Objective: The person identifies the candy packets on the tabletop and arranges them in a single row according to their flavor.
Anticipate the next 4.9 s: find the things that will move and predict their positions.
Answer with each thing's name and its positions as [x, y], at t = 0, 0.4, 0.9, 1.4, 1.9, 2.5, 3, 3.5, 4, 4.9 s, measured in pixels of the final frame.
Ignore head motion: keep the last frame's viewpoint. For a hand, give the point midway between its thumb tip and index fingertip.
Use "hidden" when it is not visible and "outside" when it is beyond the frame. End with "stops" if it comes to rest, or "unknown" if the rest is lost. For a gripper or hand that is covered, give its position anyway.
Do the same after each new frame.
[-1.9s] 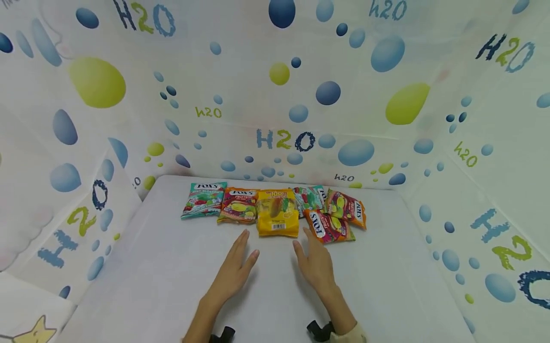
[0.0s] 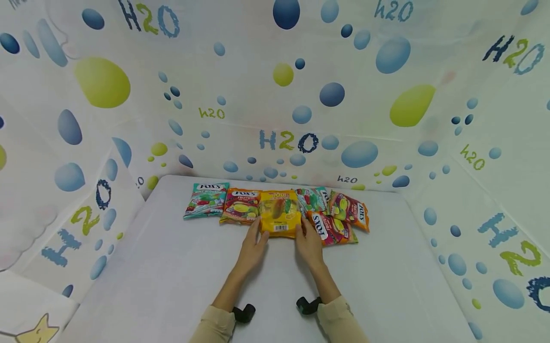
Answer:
yellow candy bag: [280, 212] [279, 213] [279, 213] [279, 212] [278, 213] [276, 212] [275, 210] [270, 211] [258, 211] [241, 216]
left hand: [257, 224] [257, 221] [259, 221] [261, 222] [258, 222] [256, 221] [255, 219] [250, 219] [237, 221] [218, 224]
right hand: [293, 221] [294, 217] [291, 216] [289, 217] [288, 217] [286, 217] [286, 217] [280, 217] [268, 217] [250, 224]

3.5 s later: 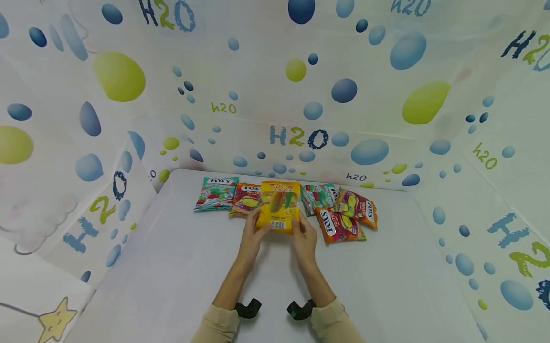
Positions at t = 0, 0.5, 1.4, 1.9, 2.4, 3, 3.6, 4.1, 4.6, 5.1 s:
yellow candy bag: [280, 206] [268, 206] [251, 210] [242, 215] [234, 218] [223, 221] [212, 224] [202, 228] [194, 231] [187, 234]
left hand: [260, 213] [247, 215] [228, 218] [220, 221] [211, 224] [198, 230] [184, 234] [172, 237] [162, 239] [154, 241]
right hand: [289, 212] [278, 212] [260, 218] [251, 223] [244, 225] [232, 228] [221, 232] [211, 235] [201, 240] [192, 242]

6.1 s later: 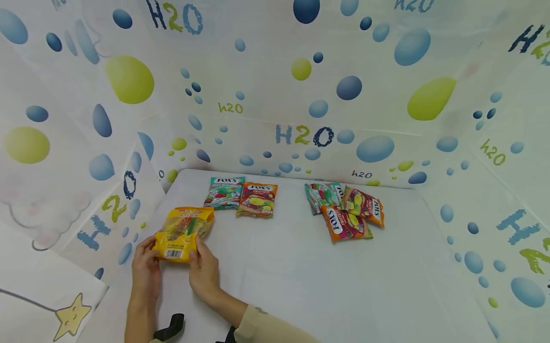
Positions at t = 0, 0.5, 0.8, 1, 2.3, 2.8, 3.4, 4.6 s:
left hand: [149, 240] [146, 243] [147, 242] [147, 241] [160, 228] [195, 221] [222, 214] [232, 211]
right hand: [187, 242] [186, 244] [189, 245] [189, 246] [215, 233] [229, 226] [241, 220] [264, 208]

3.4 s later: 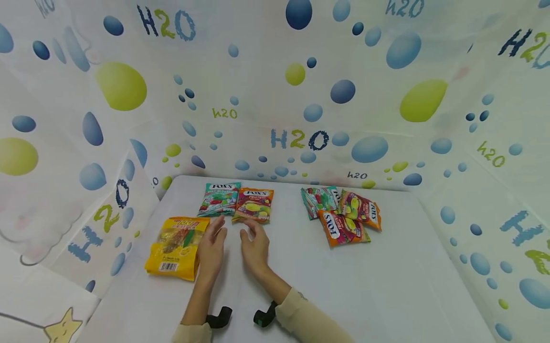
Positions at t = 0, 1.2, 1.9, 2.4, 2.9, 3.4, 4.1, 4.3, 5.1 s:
left hand: [217, 221] [228, 217] [228, 216] [227, 216] [228, 216] [229, 218] [227, 218] [226, 218] [223, 222]
right hand: [237, 226] [260, 213] [263, 207] [261, 208] [261, 208] [261, 209] [262, 208] [261, 209] [260, 213]

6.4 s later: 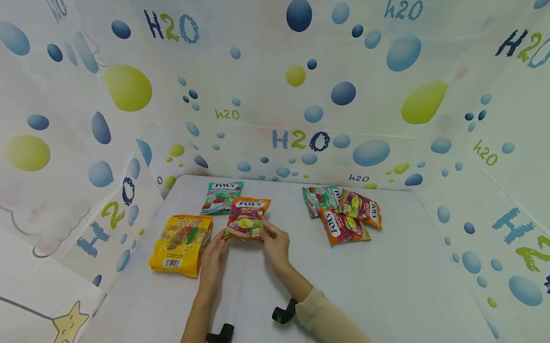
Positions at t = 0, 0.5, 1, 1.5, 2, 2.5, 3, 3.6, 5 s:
orange Fox's Fruits candy packet: [247, 218] [245, 225] [240, 231] [235, 238] [231, 244] [230, 247] stops
left hand: [216, 234] [214, 240] [211, 247] [203, 255] [198, 261] [199, 262] [202, 263] [201, 268] [298, 249]
right hand: [255, 225] [254, 231] [250, 237] [245, 244] [240, 250] [239, 250] [239, 253] [255, 248] [320, 233]

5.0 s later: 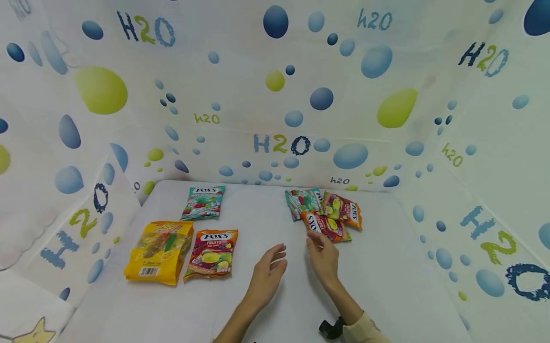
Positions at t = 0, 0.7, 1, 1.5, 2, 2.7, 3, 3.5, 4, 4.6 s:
orange Fox's Fruits candy packet: [327, 228] [326, 229] [326, 229] [323, 229] [322, 229] [323, 228] [324, 230] [324, 230] [321, 231] [312, 232]
left hand: [279, 252] [290, 241] [296, 240] [304, 246] [308, 243] [307, 241] [305, 240] [303, 241] [300, 243] [291, 244]
right hand: [302, 235] [316, 234] [322, 234] [331, 232] [337, 232] [340, 231] [339, 233] [336, 234] [334, 234] [325, 234]

